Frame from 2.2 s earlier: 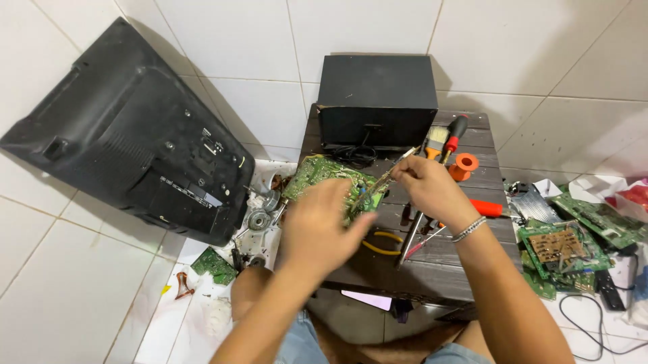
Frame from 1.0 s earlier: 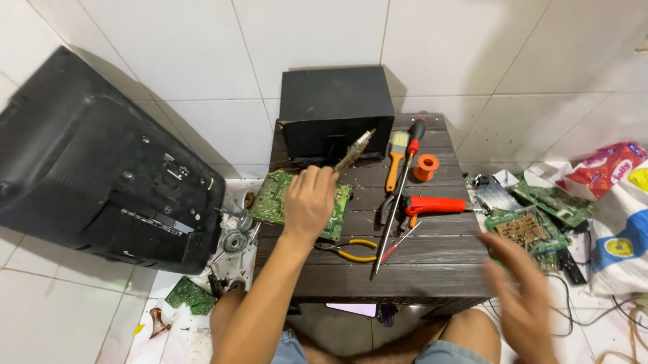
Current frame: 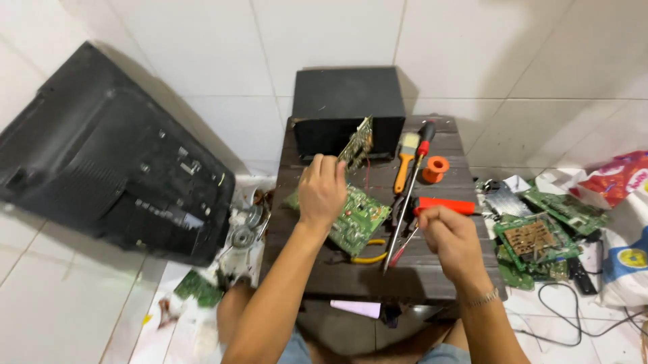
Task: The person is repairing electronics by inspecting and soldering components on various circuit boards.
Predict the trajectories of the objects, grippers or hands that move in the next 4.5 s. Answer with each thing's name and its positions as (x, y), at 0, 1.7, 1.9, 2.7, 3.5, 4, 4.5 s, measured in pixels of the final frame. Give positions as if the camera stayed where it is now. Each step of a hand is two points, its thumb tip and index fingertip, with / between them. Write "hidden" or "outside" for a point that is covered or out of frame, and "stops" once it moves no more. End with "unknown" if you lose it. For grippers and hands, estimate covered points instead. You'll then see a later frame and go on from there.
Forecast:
brown and green circuit board with cutout: (355, 147) (347, 161) (353, 163) (352, 179) (354, 196) (356, 199) (355, 193)
large green circuit board: (349, 216) (299, 193) stops
left hand: (345, 161)/(336, 168) (340, 181)/(336, 181) (343, 181)/(338, 182) (343, 194)/(342, 197) (343, 213)/(351, 192) (359, 225)/(351, 192) (360, 228)/(350, 189)

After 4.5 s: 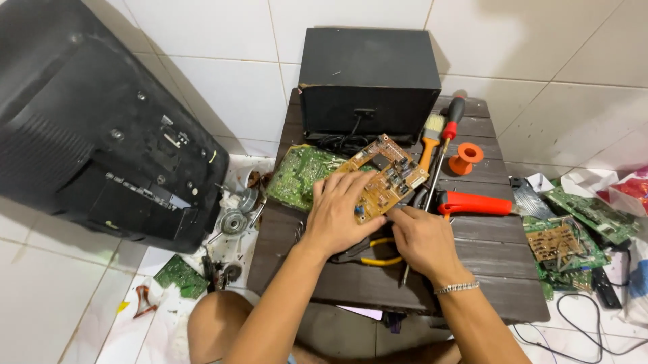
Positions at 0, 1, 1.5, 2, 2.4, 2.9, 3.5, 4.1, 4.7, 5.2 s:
brown and green circuit board with cutout: (381, 178) (376, 167) (378, 167) (379, 164) (382, 172) (379, 171) (374, 169) (373, 164) (360, 159) (360, 168)
left hand: (384, 221)/(374, 173) (383, 208)/(368, 177) (383, 209)/(375, 174) (382, 205)/(368, 166) (392, 207)/(373, 176) (390, 206)/(370, 177) (389, 204)/(373, 175) (382, 206)/(373, 170) (370, 205)/(364, 162) (375, 202)/(357, 162)
right hand: (396, 223)/(396, 227) (398, 216)/(389, 206) (398, 216)/(390, 207) (399, 213)/(388, 200) (406, 207)/(398, 205) (407, 201)/(400, 201) (403, 204)/(396, 203) (411, 181)/(411, 178) (380, 164)/(380, 160) (380, 162)/(385, 161)

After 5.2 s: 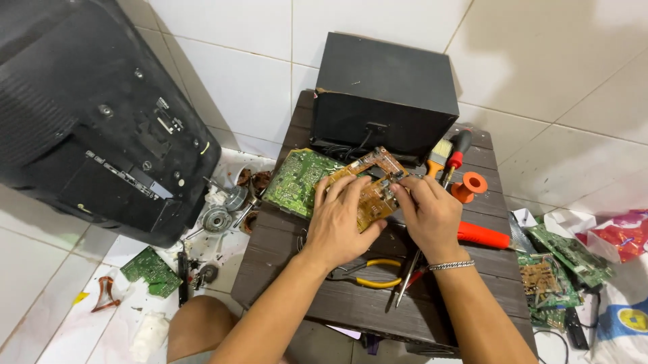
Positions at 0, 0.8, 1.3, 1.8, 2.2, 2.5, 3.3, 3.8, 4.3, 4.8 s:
brown and green circuit board with cutout: (372, 187) (369, 189) (373, 179) (366, 158) (347, 142) (354, 144) (369, 187) (378, 174) (358, 149) (361, 152)
left hand: (382, 224)/(369, 181) (376, 225)/(371, 193) (377, 199)/(370, 185) (354, 183)/(354, 167) (327, 170)/(325, 155) (334, 169)/(334, 154) (373, 205)/(372, 182) (375, 190)/(367, 165) (343, 140)/(341, 143) (344, 135)/(340, 149)
right hand: (393, 184)/(400, 183) (402, 186)/(405, 190) (418, 185)/(417, 184) (414, 193)/(411, 191) (411, 197)/(408, 197) (398, 214)/(397, 217) (396, 191)/(385, 196) (430, 179)/(430, 156) (393, 198)/(384, 179) (379, 203)/(365, 190)

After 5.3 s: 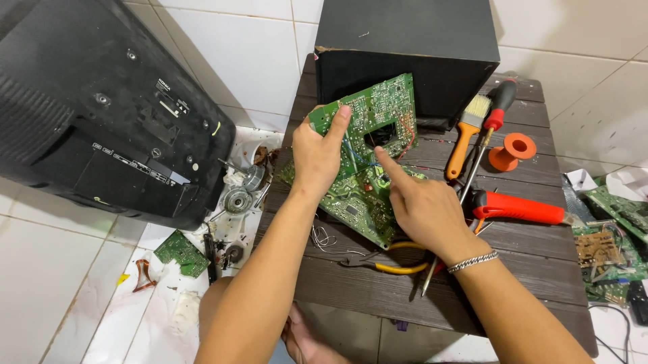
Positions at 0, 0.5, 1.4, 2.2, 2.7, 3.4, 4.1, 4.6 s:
red utility knife: (520, 208) (520, 208) (520, 208) (588, 163) (434, 161) (486, 146) stops
left hand: (349, 105)/(344, 124) (351, 123)/(293, 81) (370, 135)/(299, 79) (368, 140)/(308, 81) (369, 140)/(311, 82) (369, 144)/(317, 85) (369, 146)/(322, 85) (369, 146)/(324, 86)
right hand: (403, 187)/(384, 153) (398, 187)/(376, 152) (425, 173)/(424, 163) (582, 171)/(615, 134) (443, 180)/(420, 145) (400, 134)/(394, 123) (399, 134)/(394, 132) (401, 136)/(396, 134)

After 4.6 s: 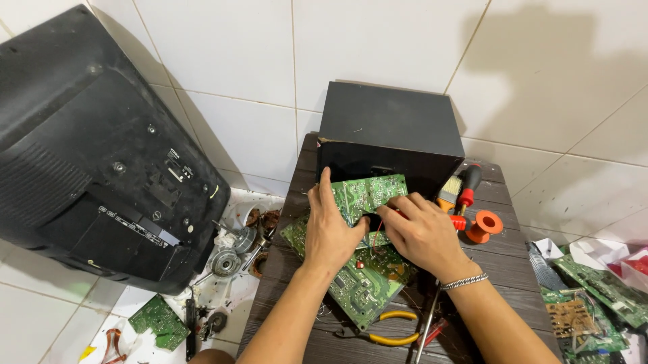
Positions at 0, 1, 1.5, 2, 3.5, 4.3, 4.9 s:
red utility knife: (457, 222) (461, 224) (467, 234) (475, 234) (468, 248) (405, 217) (471, 244)
left hand: (362, 220)/(324, 170) (366, 222)/(327, 169) (372, 224)/(330, 170) (379, 223)/(365, 214) (366, 219)/(365, 210) (370, 215)/(367, 213) (371, 214)/(372, 214)
right hand: (389, 214)/(384, 212) (391, 216)/(387, 215) (394, 215)/(395, 210) (399, 211)/(401, 199) (389, 210)/(399, 212) stops

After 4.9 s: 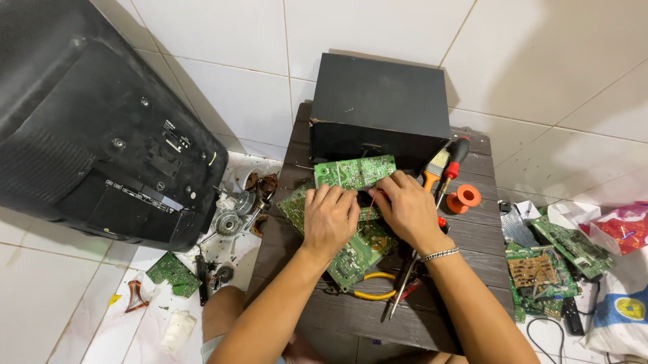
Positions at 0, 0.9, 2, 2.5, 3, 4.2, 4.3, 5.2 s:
red utility knife: (440, 221) hidden (438, 191) stops
left hand: (355, 195)/(356, 194) (352, 204)/(355, 201) (355, 202)/(360, 198) (355, 200)/(358, 200) (357, 205)/(363, 201) (365, 204)/(363, 206) stops
right hand: (372, 192)/(381, 188) (397, 183)/(390, 176) (378, 190)/(373, 190) (376, 189)/(370, 187) (379, 192)/(371, 189) (383, 194)/(375, 192) stops

